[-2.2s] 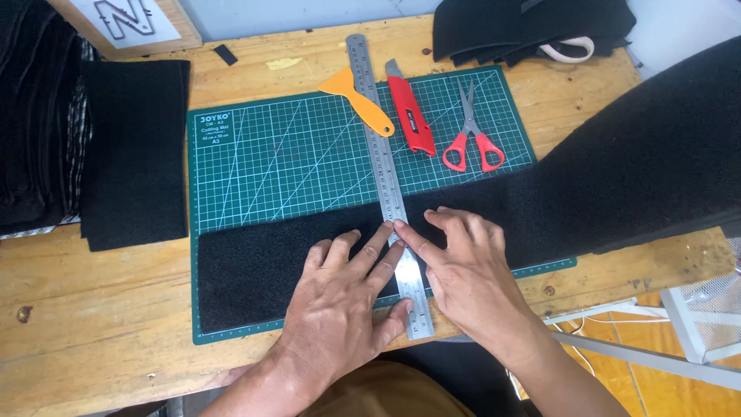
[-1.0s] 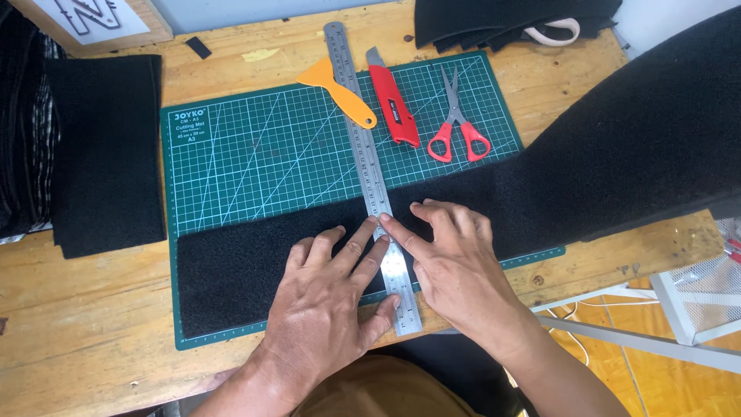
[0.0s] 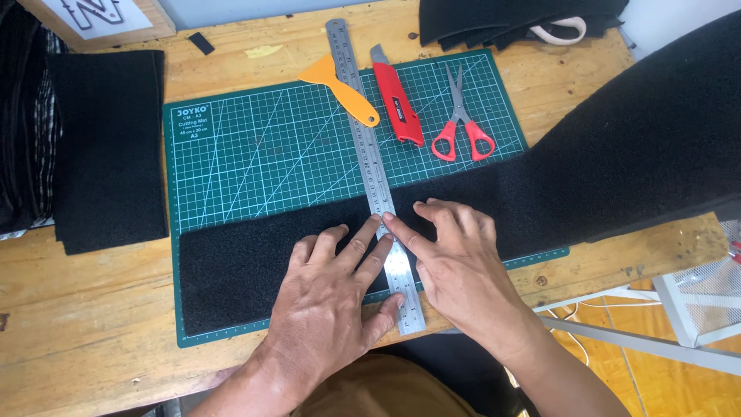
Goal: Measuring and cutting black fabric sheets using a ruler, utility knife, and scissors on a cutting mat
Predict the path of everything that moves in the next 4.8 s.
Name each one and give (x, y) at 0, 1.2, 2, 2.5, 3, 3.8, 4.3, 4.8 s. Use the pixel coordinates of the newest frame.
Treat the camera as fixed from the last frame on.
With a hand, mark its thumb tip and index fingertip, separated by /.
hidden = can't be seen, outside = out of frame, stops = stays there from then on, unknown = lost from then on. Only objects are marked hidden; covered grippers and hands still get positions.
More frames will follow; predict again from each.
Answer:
red utility knife: (396, 100) (396, 100) (396, 100) (396, 100) (396, 100) (396, 100) (386, 93) (415, 103)
left hand: (403, 299)/(387, 234) (401, 282)/(384, 193) (402, 284)/(385, 191) (403, 284)/(386, 190) (403, 282)/(386, 189) (400, 284)/(381, 190) stops
right hand: (427, 258)/(384, 219) (426, 259)/(388, 222) (438, 243)/(416, 196) (435, 243)/(415, 194) (437, 244)/(413, 193) (411, 194)/(415, 141) (383, 128)/(398, 92) (410, 124)/(422, 103)

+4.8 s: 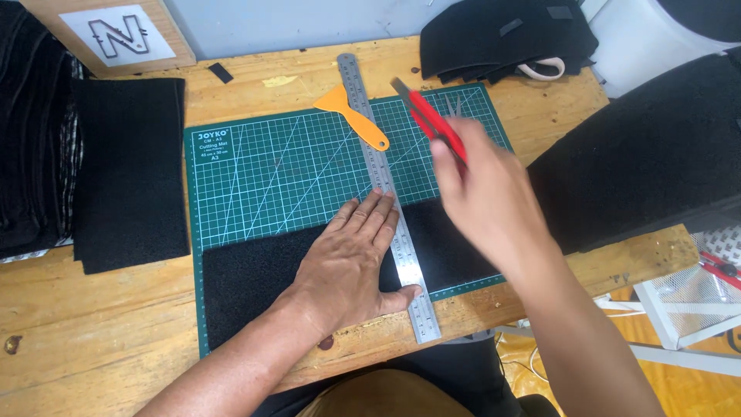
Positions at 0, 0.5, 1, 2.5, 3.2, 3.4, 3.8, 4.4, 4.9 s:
red utility knife: (438, 129) (435, 248) (430, 245) (426, 259) (446, 315) (449, 325) (475, 335) (428, 251) (422, 247)
right hand: (437, 147)/(444, 128) (442, 294)/(447, 245) (435, 288)/(442, 239) (426, 319)/(426, 260) (450, 386)/(449, 323) (456, 399)/(454, 338) (480, 398)/(486, 328) (429, 296)/(430, 236) (422, 287)/(424, 235)

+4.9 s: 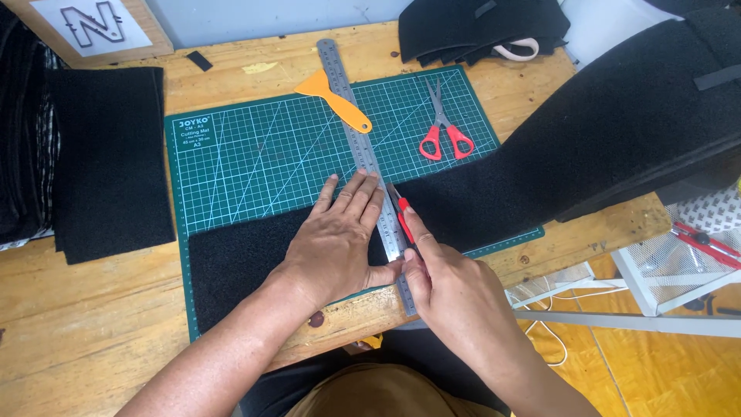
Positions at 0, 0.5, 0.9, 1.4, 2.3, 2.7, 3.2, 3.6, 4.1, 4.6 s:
red utility knife: (406, 222) (414, 243) (431, 287) (453, 313) (421, 259) (432, 291) (443, 309) (443, 268) (404, 220) (403, 217)
right hand: (408, 261)/(408, 211) (420, 301)/(415, 244) (437, 355)/(434, 294) (461, 369)/(462, 306) (428, 324)/(424, 264) (439, 358)/(434, 300) (452, 367)/(454, 309) (449, 323)/(452, 262) (408, 266)/(409, 211) (409, 270)/(406, 217)

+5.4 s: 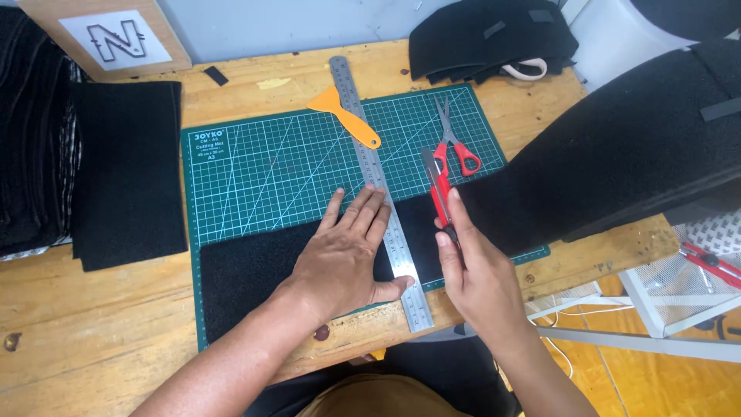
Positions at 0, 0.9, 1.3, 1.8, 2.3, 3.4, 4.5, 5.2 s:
red utility knife: (440, 199) (411, 235) (412, 243) (441, 277) (455, 203) (414, 252) (428, 205) (434, 209)
left hand: (412, 284)/(389, 204) (413, 284)/(388, 206) (412, 284)/(388, 206) (413, 285)/(389, 205) (412, 283)/(388, 204) (412, 284)/(388, 205) (412, 284)/(387, 203) (397, 286)/(375, 207)
right hand: (438, 244)/(450, 194) (415, 279)/(416, 228) (419, 295)/(416, 241) (453, 326)/(450, 267) (452, 246)/(463, 196) (422, 304)/(419, 248) (429, 250)/(439, 197) (433, 250)/(441, 206)

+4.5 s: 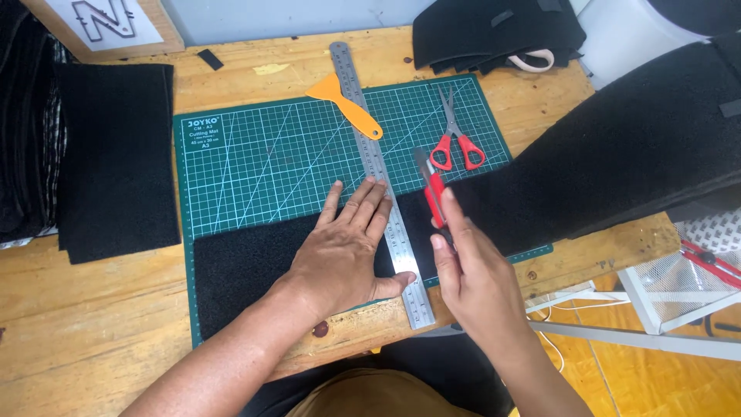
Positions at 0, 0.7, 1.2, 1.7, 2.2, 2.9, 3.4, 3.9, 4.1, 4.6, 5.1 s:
red utility knife: (435, 200) (441, 205) (448, 210) (440, 211) (445, 201) (396, 125) (375, 133) stops
red-handled scissors: (454, 131) (454, 131) (454, 131) (454, 131) (454, 131) (454, 131) (463, 121) (454, 116) (470, 182) (497, 332) (482, 353)
steel ruler: (377, 181) (367, 183) (366, 184) (366, 183) (365, 183) (366, 184) (350, 181) (349, 182) (347, 181) (339, 186) (338, 182)
long black fabric strip: (505, 208) (505, 208) (505, 208) (505, 208) (505, 208) (505, 208) (458, 219) (457, 225) (437, 232) (493, 219) (487, 208)
left hand: (414, 280)/(389, 197) (399, 282)/(377, 201) (400, 272)/(390, 201) (400, 271)/(390, 200) (400, 273)/(399, 200) (410, 284)/(393, 204) (401, 257)/(372, 187) (377, 223)/(373, 202) (369, 204)/(372, 205) (379, 199)/(376, 204) (377, 202)/(374, 201)
right hand: (434, 246)/(446, 192) (438, 246)/(448, 201) (446, 248)/(459, 198) (438, 247)/(449, 198) (441, 233)/(460, 178) (388, 135)/(404, 128) (443, 137)/(467, 129) (454, 123)/(453, 116) (465, 187)/(457, 181) (492, 353)/(470, 306) (505, 379)/(467, 345)

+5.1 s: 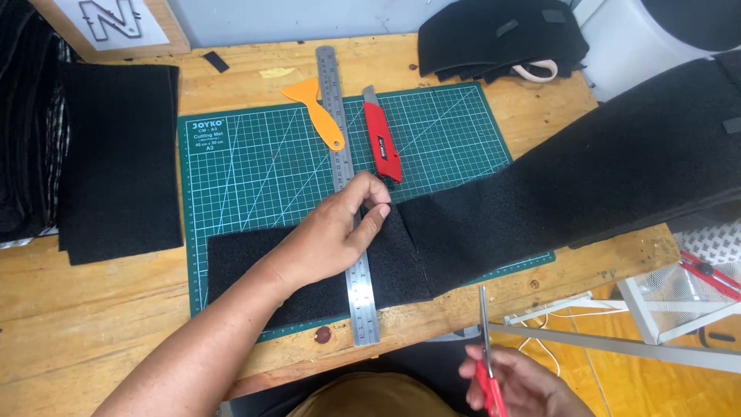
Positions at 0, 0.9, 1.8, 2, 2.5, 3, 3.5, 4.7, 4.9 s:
red-handled scissors: (487, 365) (444, 336) (432, 311) (432, 310) (430, 305) stops
long black fabric strip: (498, 220) (483, 221) (472, 224) stops
right hand: (510, 392)/(471, 355) (461, 386)/(434, 339) (444, 354)/(441, 319) (443, 352)/(442, 317) (439, 348)/(436, 316) stops

